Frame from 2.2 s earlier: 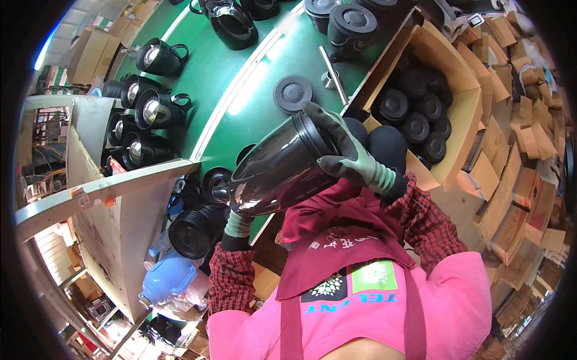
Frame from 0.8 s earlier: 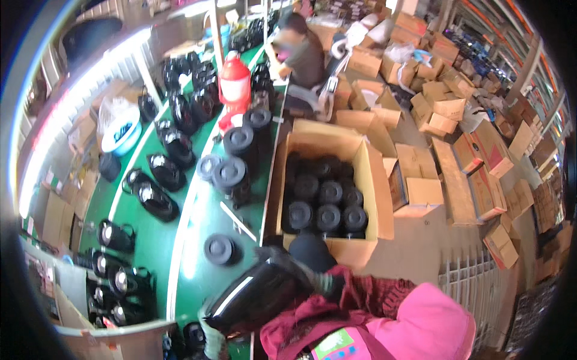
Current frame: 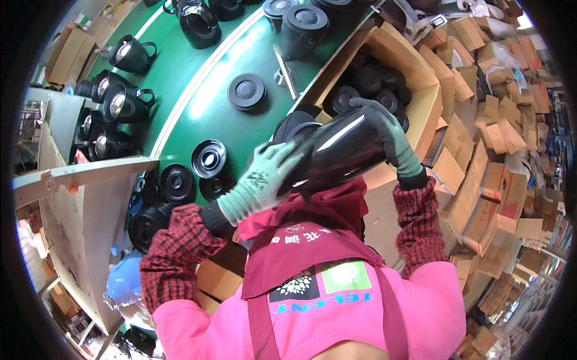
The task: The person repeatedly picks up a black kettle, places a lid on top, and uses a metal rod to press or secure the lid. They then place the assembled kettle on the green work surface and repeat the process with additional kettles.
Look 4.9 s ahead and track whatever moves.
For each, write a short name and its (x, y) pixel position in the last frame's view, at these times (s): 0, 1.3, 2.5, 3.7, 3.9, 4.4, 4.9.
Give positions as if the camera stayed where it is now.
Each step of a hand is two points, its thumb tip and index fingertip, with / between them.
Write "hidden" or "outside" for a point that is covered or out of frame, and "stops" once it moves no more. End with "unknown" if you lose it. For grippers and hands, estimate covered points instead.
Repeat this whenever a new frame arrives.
black kettle: (338, 151) (331, 178) (331, 178) (318, 180) (269, 142) (175, 53) (178, 52)
round black lid: (382, 128) (334, 159) (334, 159) (317, 164) (264, 123) hidden hidden
T-shaped metal rod tool: (285, 73) (330, 125) (317, 150) (281, 70) (262, 76) stops
left hand: (290, 187)/(303, 146) (329, 141)/(319, 132) (300, 112)/(287, 84) (315, 203)/(318, 162) (261, 161)/(250, 131) (143, 51)/(130, 45) (129, 67)/(129, 52)
right hand: (359, 122)/(349, 109) (327, 138)/(318, 116) (303, 124)/(297, 114) (295, 94)/(307, 82) (282, 91)/(291, 74) (183, 58)/(195, 46) (169, 60)/(165, 33)

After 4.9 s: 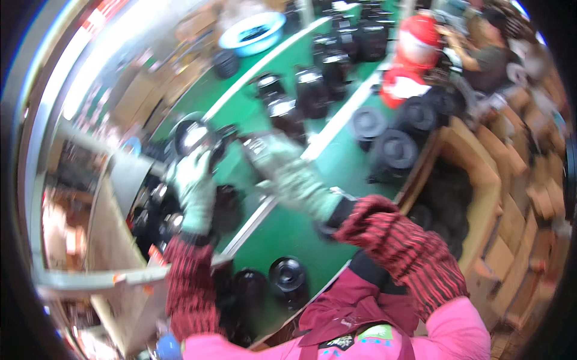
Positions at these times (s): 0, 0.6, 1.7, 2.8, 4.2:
black kettle: (198, 144) (331, 269) (287, 295) (327, 307) (331, 301)
round black lid: (327, 215) (327, 215) (319, 225) (376, 301) (385, 287)
left hand: (207, 173)/(206, 157) (289, 298)/(290, 282) (287, 312)/(286, 294) (312, 328)/(310, 306) (286, 297)/(284, 278)
right hand: (259, 186)/(253, 154) (359, 292)/(366, 264) (311, 233)/(312, 201) (372, 321)/(366, 276) (383, 291)/(372, 259)

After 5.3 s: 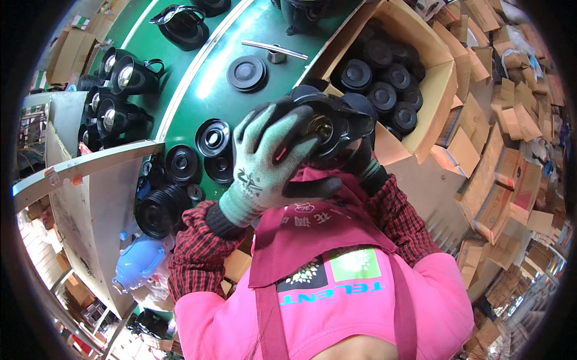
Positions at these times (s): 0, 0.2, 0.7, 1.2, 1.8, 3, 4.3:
black kettle: (326, 130) (331, 148) (356, 133) (327, 157) (346, 182) stops
round black lid: hidden hidden (393, 98) (333, 128) (370, 156) stops
T-shaped metal rod tool: (275, 50) (275, 50) (275, 50) (276, 51) (335, 105) (338, 128) (291, 135)
left hand: (323, 183)/(315, 138) (321, 184)/(323, 156) (312, 196)/(311, 167) (320, 168)/(311, 120) (335, 114)/(318, 111) (326, 103)/(340, 69) (288, 137)/(298, 123)
right hand: (330, 130)/(322, 113) (343, 130)/(320, 120) (394, 108)/(374, 87) (283, 64)/(292, 43) (333, 109)/(324, 97) (359, 136)/(345, 128) (302, 128)/(313, 123)

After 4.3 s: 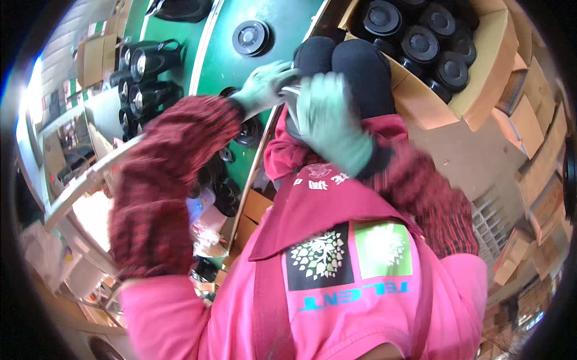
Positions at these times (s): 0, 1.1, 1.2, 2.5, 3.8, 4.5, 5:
T-shaped metal rod tool: (292, 97) (355, 100) (356, 98) (295, 124) (338, 94) (334, 92) (345, 100)
left hand: (295, 97)/(306, 81) (326, 102)/(348, 82) (326, 100)/(346, 68) (317, 105)/(318, 109) (332, 122)/(322, 93) (338, 112)/(323, 93) (342, 129)/(323, 101)
right hand: (300, 89)/(315, 81) (384, 93)/(365, 76) (354, 36)/(343, 17) (269, 101)/(263, 94) (354, 90)/(337, 72) (360, 84)/(338, 67) (369, 95)/(368, 82)

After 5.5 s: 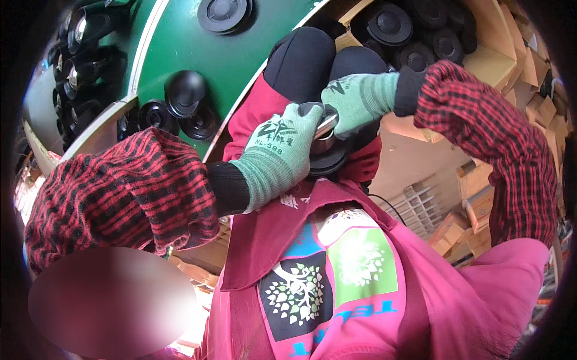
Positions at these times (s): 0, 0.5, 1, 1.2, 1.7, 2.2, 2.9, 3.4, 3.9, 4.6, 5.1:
black kettle: (326, 171) (326, 171) (326, 171) (326, 171) (326, 171) (344, 167) (344, 201) (335, 222) (262, 136) outside hidden
round black lid: (325, 153) (325, 153) (325, 153) (325, 153) (325, 153) (358, 150) (349, 192) (333, 214) (198, 104) hidden hidden
T-shaped metal rod tool: (325, 128) (319, 142) (323, 139) (342, 160) (373, 35) outside stops
left hand: (303, 143)/(311, 113) (290, 155)/(315, 123) (309, 120)/(339, 121) (335, 132)/(359, 137) (321, 121)/(322, 65) (342, 165)/(346, 115) (345, 180)/(333, 126) (333, 204)/(322, 160) (245, 94)/(234, 75) outside unknown
right hand: (337, 134)/(341, 114) (331, 145)/(342, 126) (316, 157)/(326, 169) (320, 170)/(321, 179) (360, 64)/(361, 70) (335, 39)/(348, 22) (370, 165)/(380, 143) (350, 182)/(351, 150) (344, 162)/(336, 114) outside outside

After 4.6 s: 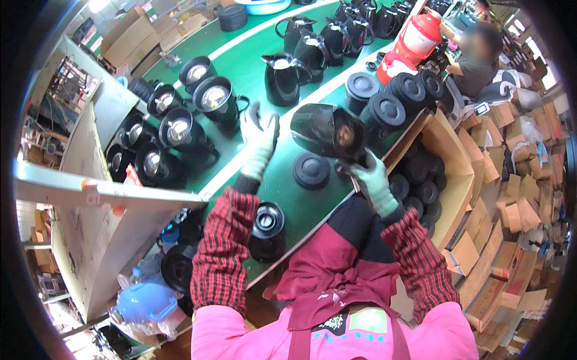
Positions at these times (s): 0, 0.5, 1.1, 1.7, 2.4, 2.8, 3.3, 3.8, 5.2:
black kettle: (282, 81) (266, 58) (261, 62) stops
black kettle: (326, 131) (310, 95) (339, 178) (370, 273) (378, 272) (378, 272) (378, 272) (381, 262) (287, 71)
black kettle: (218, 102) (218, 102) (218, 102) (218, 102) (218, 102) (218, 102) (218, 102) (218, 102) (265, 133)
round black lid: hidden hidden (328, 144) (381, 254) (381, 259) (381, 259) (381, 259) (378, 251) hidden
T-shaped metal rod tool: (353, 180) (353, 180) (371, 205) (389, 232) (375, 241) (371, 248) (363, 253) (370, 185) hidden
left hand: (279, 117)/(264, 105) (271, 62)/(274, 45) (327, 190)/(309, 146) (359, 276)/(362, 223) (368, 257)/(365, 240) (362, 263)/(365, 240) (349, 254)/(365, 243) (368, 259)/(384, 225) (255, 167)/(258, 153)
right hand: (348, 169)/(350, 150) (322, 115)/(322, 110) (371, 187)/(372, 174) (405, 243)/(399, 229) (385, 242)/(379, 227) (376, 252)/(377, 243) (375, 264)/(375, 257) (375, 205)/(375, 207) (288, 167)/(270, 147)

